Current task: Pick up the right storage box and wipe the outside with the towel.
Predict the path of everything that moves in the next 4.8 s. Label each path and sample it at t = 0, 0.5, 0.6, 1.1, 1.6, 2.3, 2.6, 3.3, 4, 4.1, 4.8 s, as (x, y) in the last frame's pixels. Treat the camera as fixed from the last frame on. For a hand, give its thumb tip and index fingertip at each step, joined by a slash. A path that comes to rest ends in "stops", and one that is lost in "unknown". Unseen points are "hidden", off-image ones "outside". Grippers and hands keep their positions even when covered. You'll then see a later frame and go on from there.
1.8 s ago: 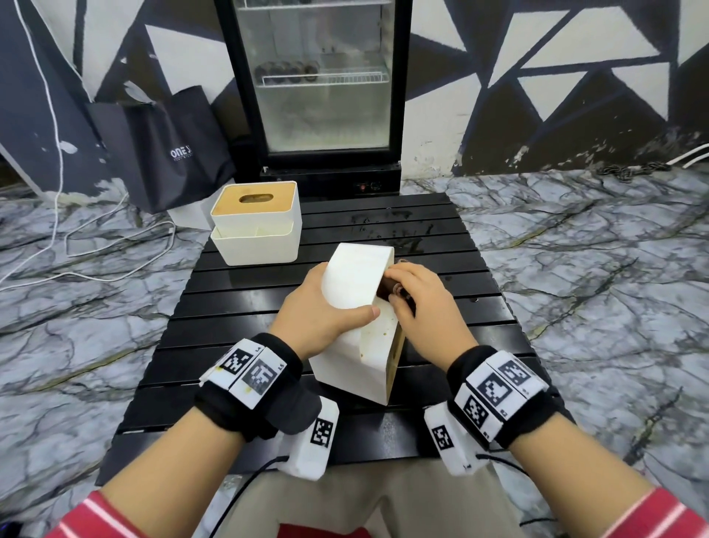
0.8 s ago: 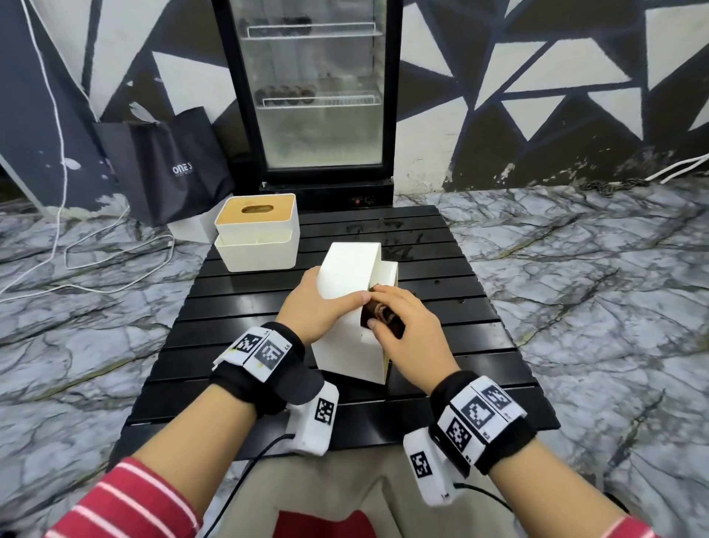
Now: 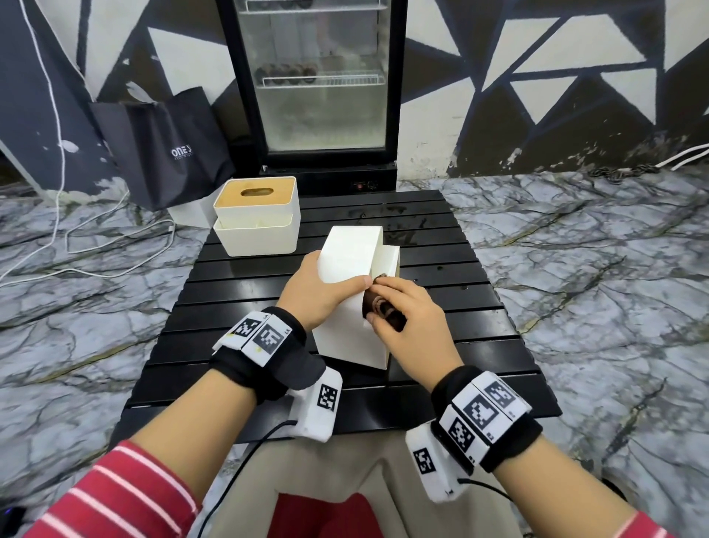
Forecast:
dark brown towel: (382, 306) (383, 307) (387, 309) (399, 268) (391, 259) (395, 256) (392, 266) (399, 274) (390, 318) (395, 322) (425, 361)
left hand: (373, 278)/(350, 264) (374, 282)/(352, 262) (373, 282)/(351, 260) (385, 285)/(355, 262) (375, 282)/(344, 247) (376, 282)/(346, 249) (379, 282)/(349, 250) (379, 282)/(346, 252) (381, 280)/(349, 260) (381, 280)/(348, 259) (378, 280)/(344, 257)
right hand: (368, 319)/(367, 289) (372, 318)/(363, 290) (383, 318)/(372, 293) (398, 285)/(393, 261) (386, 278)/(379, 256) (388, 268)/(380, 251) (388, 280)/(380, 259) (405, 289)/(394, 267) (400, 328)/(381, 305) (400, 332)/(383, 308) (433, 364)/(421, 348)

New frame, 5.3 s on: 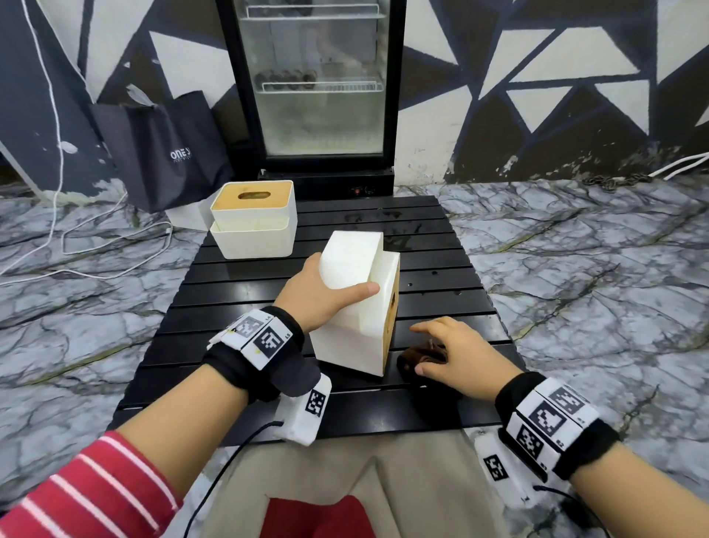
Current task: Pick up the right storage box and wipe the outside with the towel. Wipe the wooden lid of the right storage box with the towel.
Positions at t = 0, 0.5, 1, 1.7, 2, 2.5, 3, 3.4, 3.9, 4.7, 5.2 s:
white storage box with wooden lid: (357, 305) (342, 302) (331, 301) (319, 317) (309, 330) (316, 329) (328, 336) (332, 335) (336, 333) (338, 333) (342, 334)
dark brown towel: (417, 362) (406, 366) (387, 374) (387, 374) (387, 374) (387, 374) (387, 374) (387, 374) (392, 375) (336, 279) (325, 263)
left hand: (375, 283)/(337, 259) (331, 258)/(333, 246) (324, 261)/(295, 239) (286, 308)/(270, 262) (268, 361)/(266, 272) (281, 354)/(272, 315) (291, 378)/(283, 335) (305, 332)/(288, 288) (316, 317)/(291, 281) (320, 291)/(291, 266) (316, 289)/(295, 264)
right hand: (414, 369)/(408, 327) (351, 322)/(338, 285) (351, 282)/(370, 249) (338, 318)/(380, 262) (332, 362)/(356, 288) (346, 364)/(357, 298) (357, 390)/(350, 335) (409, 361)/(404, 325) (418, 383)/(399, 355) (371, 298)/(361, 274) (370, 299)/(359, 280)

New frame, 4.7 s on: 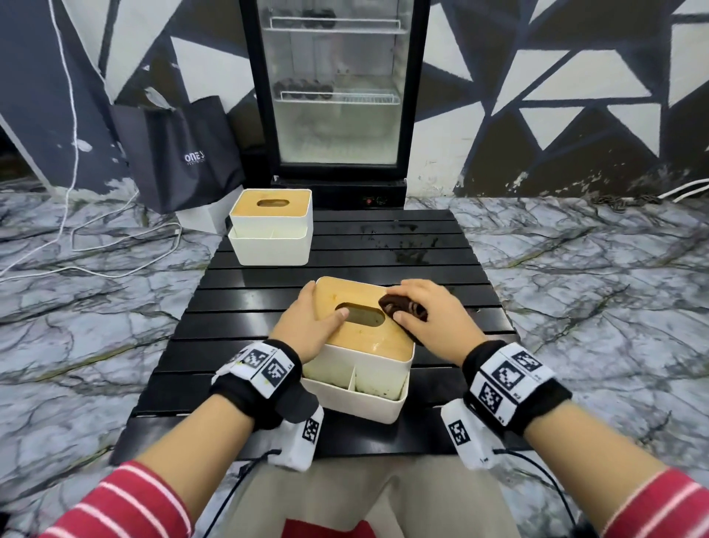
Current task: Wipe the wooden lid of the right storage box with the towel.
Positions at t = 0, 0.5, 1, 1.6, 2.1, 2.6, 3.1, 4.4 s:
white storage box with wooden lid: (359, 348) (363, 349) (364, 350) (359, 339) (346, 338) (345, 334) stops
dark brown towel: (402, 307) (387, 289) (371, 306) (384, 286) (361, 317) (338, 303) (335, 292) (374, 292)
left hand: (343, 305)/(313, 277) (339, 302)/(317, 275) (338, 303)/(319, 275) (355, 326)/(325, 282) (339, 311)/(323, 284) (335, 309)/(323, 273) (335, 308)/(320, 274) (333, 301)/(308, 266)
right hand: (395, 314)/(386, 289) (394, 315)/(383, 295) (389, 334)/(373, 316) (391, 309)/(384, 289) (373, 335)/(357, 312) (357, 338)/(342, 323) (354, 338)/(340, 321) (377, 333)/(363, 310)

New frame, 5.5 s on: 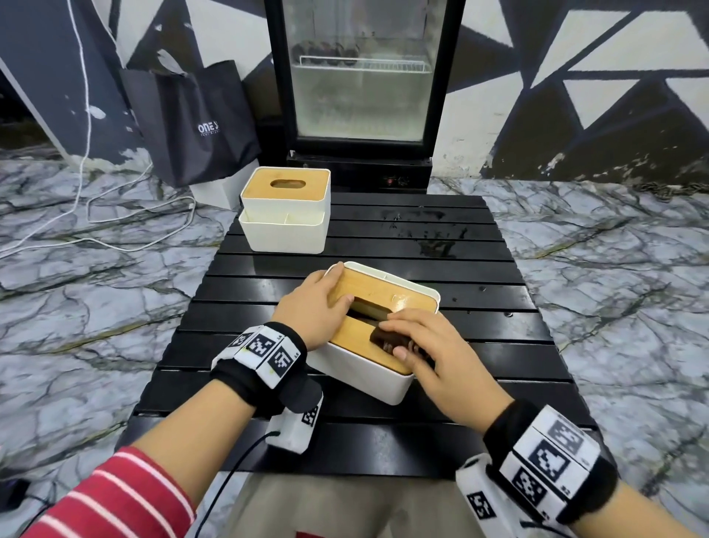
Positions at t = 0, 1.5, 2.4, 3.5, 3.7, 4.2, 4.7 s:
white storage box with wooden lid: (371, 332) (387, 338) (391, 330) (384, 340) (388, 337) (395, 335) (394, 334)
dark brown towel: (392, 341) (387, 334) (361, 355) (412, 297) (424, 311) (485, 339) (479, 374)
left hand: (350, 290)/(342, 257) (366, 302)/(343, 266) (361, 297)/(348, 267) (401, 364)/(387, 326) (377, 349)/(366, 314) (369, 344)/(361, 315) (364, 342)/(360, 313)
right hand: (397, 349)/(376, 327) (381, 352)/(366, 329) (372, 368)/(350, 343) (421, 304)/(411, 285) (433, 321)/(419, 299) (498, 353)/(487, 333) (485, 394)/(478, 361)

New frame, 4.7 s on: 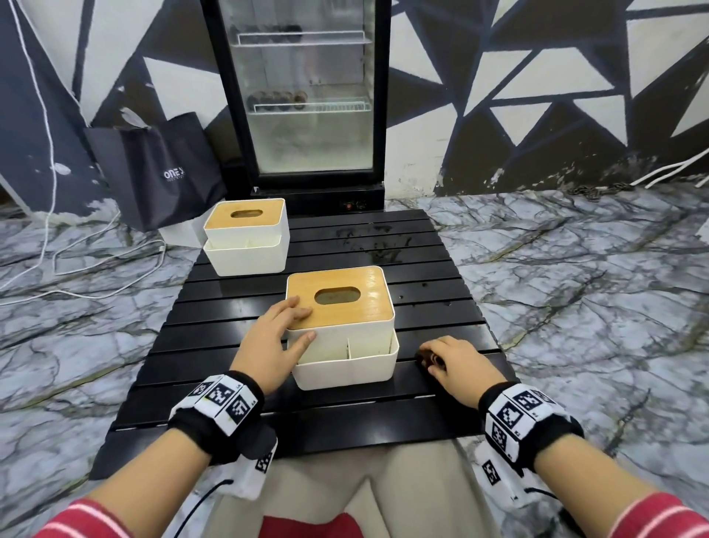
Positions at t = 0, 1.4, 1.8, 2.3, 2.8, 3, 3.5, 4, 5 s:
white storage box with wooden lid: (342, 326) (391, 233) (390, 222) stops
dark brown towel: (429, 359) hidden hidden hidden (448, 374) (448, 374) (431, 376) (431, 334) (423, 307)
left hand: (315, 335)/(311, 311) (366, 245)/(368, 220) (366, 235)/(367, 210) (367, 237)/(367, 212) (370, 259)/(371, 229) (372, 290)/(373, 261) (382, 322)/(378, 293) stops
right hand: (427, 369)/(420, 344) (420, 247)/(419, 223) (418, 235)/(417, 212) (418, 238)/(417, 215) (422, 249)/(417, 226) (424, 290)/(416, 271) (423, 370)/(404, 343) (433, 328)/(419, 306) (428, 303)/(410, 288)

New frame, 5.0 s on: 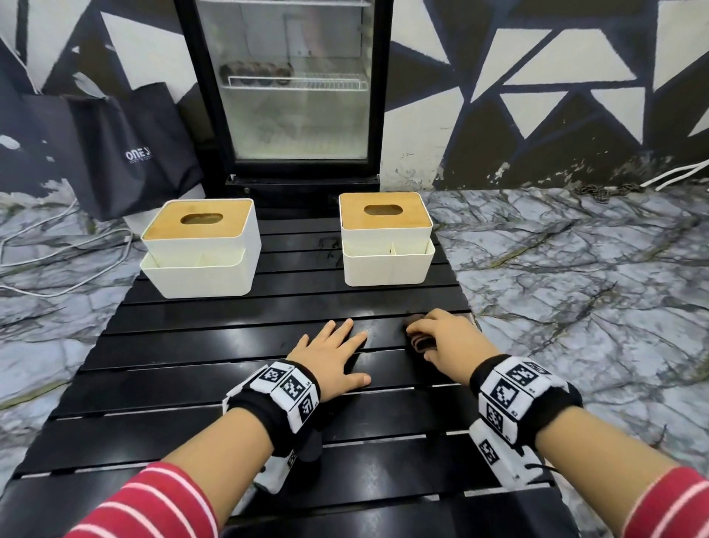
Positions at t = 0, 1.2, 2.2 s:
dark brown towel: (421, 342) (401, 402) (424, 441)
left hand: (370, 375)/(366, 329) (384, 412)/(376, 355) (414, 511)/(397, 425)
right hand: (429, 349)/(407, 325) (419, 424)/(384, 401) (447, 490)/(418, 440)

